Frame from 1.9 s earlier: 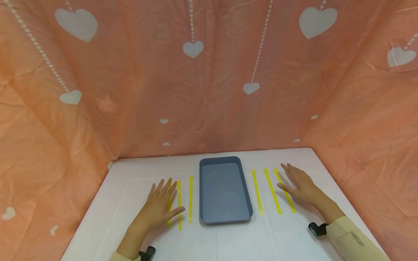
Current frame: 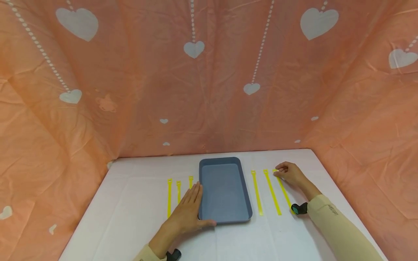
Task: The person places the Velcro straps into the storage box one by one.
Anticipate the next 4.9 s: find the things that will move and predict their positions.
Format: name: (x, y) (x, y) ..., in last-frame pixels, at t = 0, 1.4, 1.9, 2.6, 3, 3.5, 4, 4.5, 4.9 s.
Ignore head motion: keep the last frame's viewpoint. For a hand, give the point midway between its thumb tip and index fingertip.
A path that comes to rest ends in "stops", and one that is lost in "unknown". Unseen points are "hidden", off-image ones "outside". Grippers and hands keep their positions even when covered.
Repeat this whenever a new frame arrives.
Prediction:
yellow Velcro strap: (285, 191) (286, 187) (289, 183) (289, 173) (279, 171) (264, 170) (249, 172) (237, 176) (229, 180)
right hand: (273, 172) (274, 170) (277, 164) (280, 156) (272, 154) (258, 153) (245, 153) (234, 157) (226, 161)

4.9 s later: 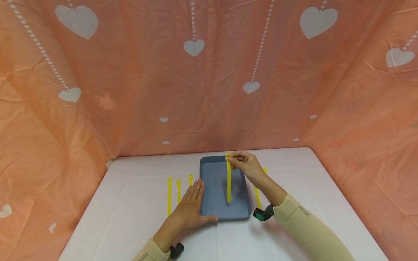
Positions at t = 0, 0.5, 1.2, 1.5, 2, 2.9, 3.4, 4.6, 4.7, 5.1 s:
yellow Velcro strap: (229, 178) (221, 185) (212, 188) (210, 188) (207, 188) (206, 191) stops
right hand: (226, 159) (218, 164) (208, 167) (207, 167) (205, 169) (204, 172) (204, 172) (206, 174) (207, 173) (211, 172)

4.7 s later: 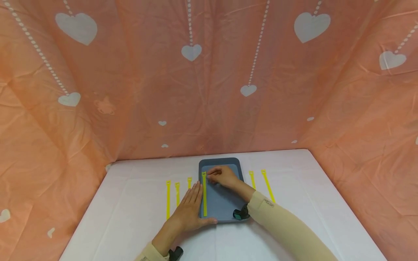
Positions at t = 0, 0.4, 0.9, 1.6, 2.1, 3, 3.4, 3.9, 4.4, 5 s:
right hand: (205, 176) (210, 174) (218, 173) (233, 171) (246, 169) (263, 167) (265, 168) (265, 170) (263, 170) (262, 172)

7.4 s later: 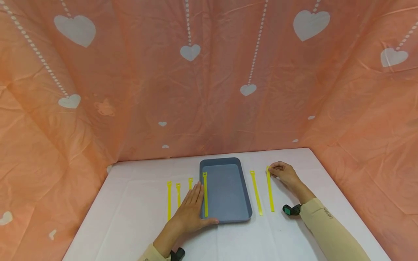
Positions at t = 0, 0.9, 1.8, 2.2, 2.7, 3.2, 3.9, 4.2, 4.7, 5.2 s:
yellow Velcro strap: (270, 189) (270, 186) (270, 183) (268, 180) (265, 177) (259, 175) (244, 178) (237, 182) (228, 186) (222, 190)
right hand: (267, 169) (268, 165) (266, 160) (265, 157) (262, 154) (255, 154) (241, 156) (235, 159) (225, 164) (218, 167)

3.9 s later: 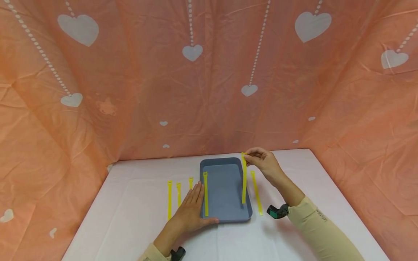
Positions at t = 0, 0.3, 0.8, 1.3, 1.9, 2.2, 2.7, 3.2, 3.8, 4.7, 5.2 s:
yellow Velcro strap: (245, 178) (238, 182) (229, 186) (223, 190) (218, 192) (217, 192) (215, 192) stops
right hand: (242, 156) (236, 159) (226, 164) (219, 167) (215, 168) (213, 168) (211, 169) (211, 169) (210, 170) stops

